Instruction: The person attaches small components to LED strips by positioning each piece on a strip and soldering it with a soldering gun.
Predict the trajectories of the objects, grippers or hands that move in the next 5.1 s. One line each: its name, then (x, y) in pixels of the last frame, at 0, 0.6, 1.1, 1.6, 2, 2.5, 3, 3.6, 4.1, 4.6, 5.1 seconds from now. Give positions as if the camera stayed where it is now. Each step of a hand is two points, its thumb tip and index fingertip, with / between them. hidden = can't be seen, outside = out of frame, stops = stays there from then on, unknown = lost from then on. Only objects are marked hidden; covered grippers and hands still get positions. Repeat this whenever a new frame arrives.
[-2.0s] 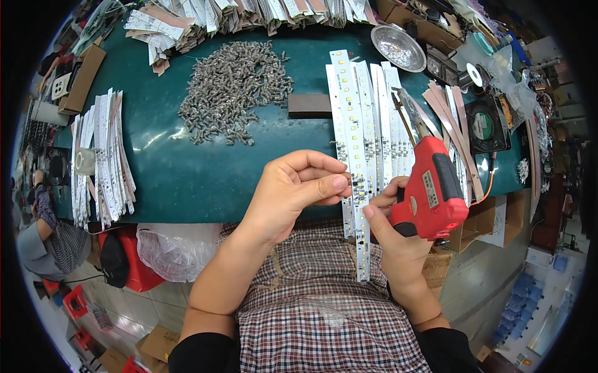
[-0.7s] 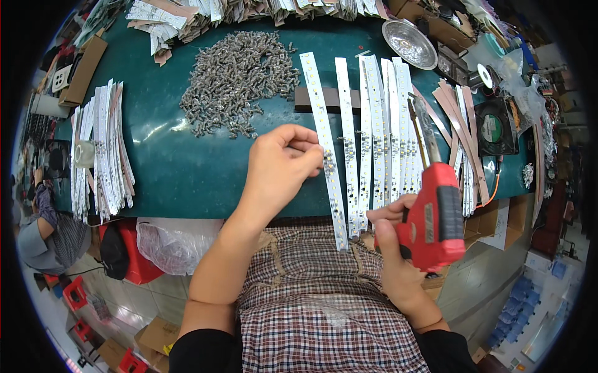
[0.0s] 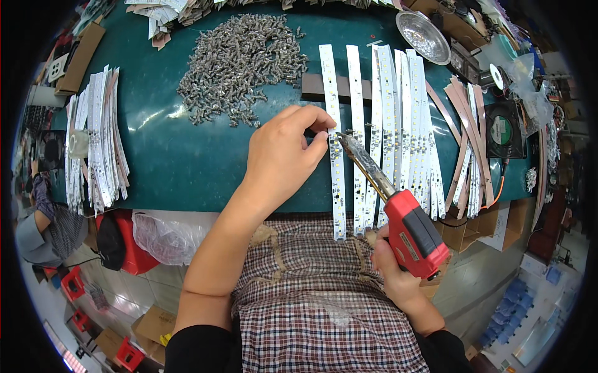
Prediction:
red soldering gun: (404, 219) (400, 215) (400, 216) (400, 217) (440, 233) (489, 146) (496, 156) (557, 278) (511, 236) (449, 188) (444, 188)
white LED strip: hidden hidden hidden hidden hidden hidden hidden (537, 239) (476, 182) (376, 162) (370, 166)
small gray component: hidden hidden hidden hidden hidden hidden hidden hidden (259, 84) (363, 184) (360, 179)
left hand: (320, 137)/(326, 126) (321, 136)/(330, 122) (322, 133)/(329, 127) (321, 136)/(330, 123) (328, 134)/(337, 123) (328, 155)/(333, 126) (332, 152)/(334, 123) (273, 82)/(265, 78) (253, 81)/(248, 82) (353, 180)/(356, 170) (355, 178)/(353, 166)
right hand: (373, 247)/(376, 239) (371, 239)/(373, 237) (370, 240)/(372, 235) (371, 242)/(374, 239) (400, 249)/(407, 243) (485, 164)/(502, 150) (494, 166)/(509, 154) (546, 248)/(556, 248) (455, 243)/(489, 216) (380, 214)/(407, 191) (378, 215)/(404, 191)

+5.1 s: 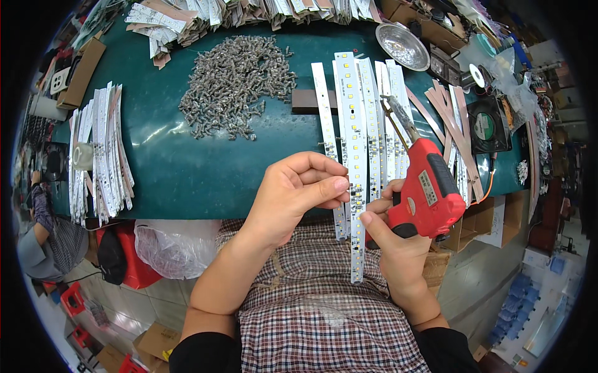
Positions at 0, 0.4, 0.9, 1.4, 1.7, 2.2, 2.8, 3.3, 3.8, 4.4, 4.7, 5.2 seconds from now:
red soldering gun: (426, 183) (419, 193) (437, 210) (392, 217) (386, 213) (382, 212) (384, 215) (483, 213) (462, 137) (513, 159) (566, 233) (538, 234)
white LED strip: (330, 150) (330, 150) (330, 150) (330, 150) (330, 150) (330, 150) (330, 150) (330, 150) (330, 150) (342, 149) stops
white LED strip: (356, 168) (350, 173) (311, 155) (312, 155) (312, 155) (313, 155) (313, 154) (308, 154) (313, 154) (330, 151) stops
white LED strip: hidden hidden hidden hidden hidden hidden hidden hidden hidden hidden (532, 202) (512, 195)
left hand: (342, 179)/(340, 169) (341, 179)/(340, 166) (301, 145)/(298, 137) (299, 147)/(304, 135) (296, 149)/(304, 133) unknown
right hand: (367, 213)/(390, 189) (358, 217)/(378, 189) (388, 229)/(401, 204) (366, 245)/(369, 233) (360, 238)/(363, 239) (358, 237)/(361, 234) (357, 242)/(359, 237) (453, 219)/(456, 209) (466, 155)/(477, 138) (504, 160)/(516, 155) (541, 203)/(553, 200) (497, 217)/(523, 205)

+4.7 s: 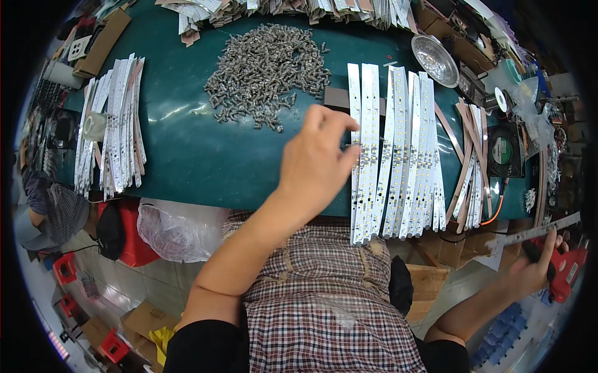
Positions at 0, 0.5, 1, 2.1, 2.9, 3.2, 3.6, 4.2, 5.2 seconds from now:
red soldering gun: (563, 266) (539, 263) (524, 254) (517, 261) (510, 258) (509, 255) (509, 255) (507, 256) (470, 203)
white LED strip: (356, 154) (356, 154) (356, 154) (356, 154) (372, 163) stops
white LED strip: (536, 231) (521, 222) (501, 213) (493, 229) (480, 228) (478, 226) (477, 225) (475, 226) (407, 182)
left hand: (348, 147)/(349, 129) (285, 107)/(282, 99) (262, 110)/(259, 104) (266, 96)/(279, 76) (357, 142)/(359, 122) (349, 124)/(352, 112) (345, 122)/(345, 117) (352, 118)/(346, 116) (359, 171)/(359, 161)
right hand: (545, 234)/(556, 232) (505, 242)/(530, 233) (479, 245)/(508, 233) (476, 254)/(502, 242) (464, 254)/(490, 237) (463, 254)/(491, 235) (463, 254)/(492, 234) (461, 254)/(488, 237) (407, 224)/(436, 197)

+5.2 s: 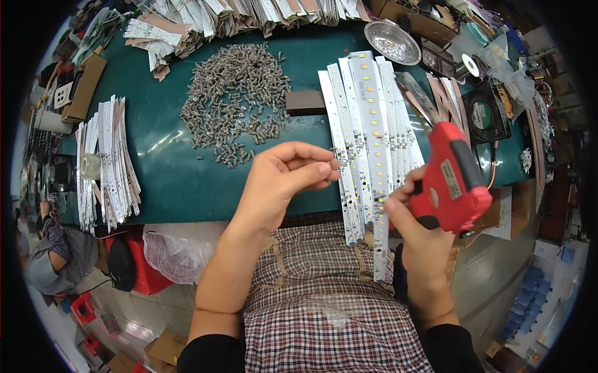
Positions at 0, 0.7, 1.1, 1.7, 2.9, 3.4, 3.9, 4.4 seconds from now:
red soldering gun: (448, 173) (425, 162) (426, 168) (440, 189) (392, 207) (388, 208) (400, 209) (391, 206)
white LED strip: (377, 166) (357, 168) (356, 171) (313, 152) (319, 153) stops
left hand: (327, 165)/(326, 155) (342, 185)/(339, 164) (345, 182)/(338, 165) (305, 147)/(303, 137) (303, 148)/(310, 135) stops
right hand: (386, 208)/(411, 174) (370, 193)/(391, 165) (366, 197)/(388, 168) (382, 210)/(400, 187) (365, 234)/(367, 239) (361, 236)/(363, 236) (370, 235)/(373, 231) (366, 232)/(368, 230)

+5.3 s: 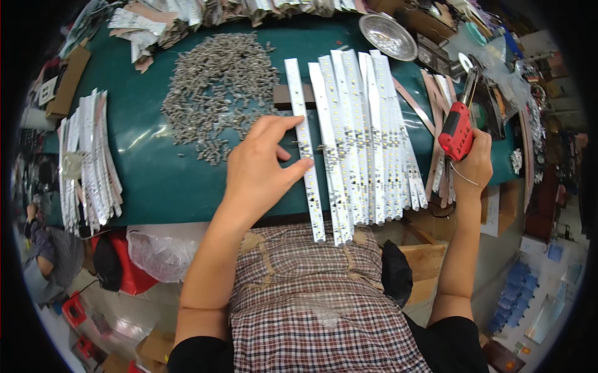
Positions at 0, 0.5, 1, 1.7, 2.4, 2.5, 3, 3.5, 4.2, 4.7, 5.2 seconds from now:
red soldering gun: (457, 128) (449, 117) (449, 115) (467, 113) (563, 259) (564, 258) (462, 154) (440, 148) (436, 152) (432, 154) (452, 174)
white LED strip: (306, 152) (312, 151) (335, 150) (333, 150) (333, 150) (333, 150) hidden hidden hidden hidden hidden
white LED strip: hidden hidden hidden hidden (536, 211) (534, 214) (387, 159) (363, 165) (359, 169) (354, 168) (315, 156)
small gray component: hidden hidden hidden hidden hidden hidden (342, 182) (355, 189) (351, 189) hidden hidden
left hand: (305, 163)/(300, 123) (314, 162)/(307, 120) (339, 163)/(334, 124) (267, 129)/(262, 122) (267, 122)/(262, 122) (269, 122)/(265, 120) (335, 178)/(339, 169) (345, 187)/(344, 174) (347, 190)/(339, 173) (343, 193)/(341, 170) (308, 157)/(307, 143)
right hand: (459, 143)/(473, 130) (454, 134)/(464, 121) (455, 132)/(464, 118) (465, 131)/(475, 116) (551, 213)/(563, 217) (549, 218)/(564, 219) (396, 189)/(427, 151) (378, 185)/(402, 158) (374, 191)/(396, 161) (370, 192)/(393, 162) (393, 200)/(412, 173)

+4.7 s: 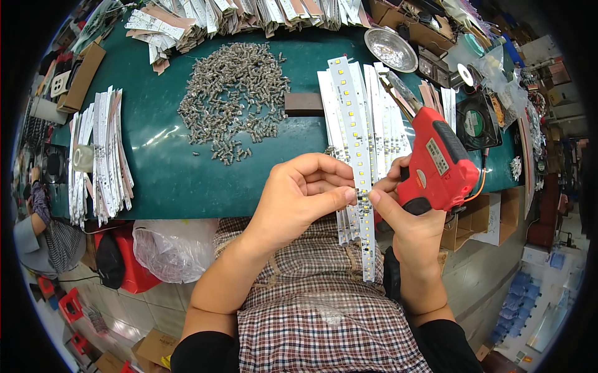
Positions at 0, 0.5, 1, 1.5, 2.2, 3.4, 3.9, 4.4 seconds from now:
red soldering gun: (432, 157) (450, 175) (415, 231) (389, 213) (387, 213) (487, 156) (441, 131) (508, 156)
white LED strip: (361, 170) (325, 160) (313, 156) (313, 156) (313, 155) (312, 152) (334, 148) (348, 152)
left hand: (350, 192)/(349, 172) (318, 160)/(317, 148) (303, 151)/(300, 132) (300, 152)/(307, 139) (300, 152)/(306, 141) (311, 170)/(313, 134) (335, 167)/(329, 128) (348, 164)/(344, 129)
right hand: (375, 192)/(396, 165) (396, 199)/(413, 176) (380, 258)/(384, 242) (367, 238)/(369, 242) (364, 237)/(365, 239) (468, 173)/(484, 159) (438, 151)/(454, 133) (479, 155)/(495, 150)

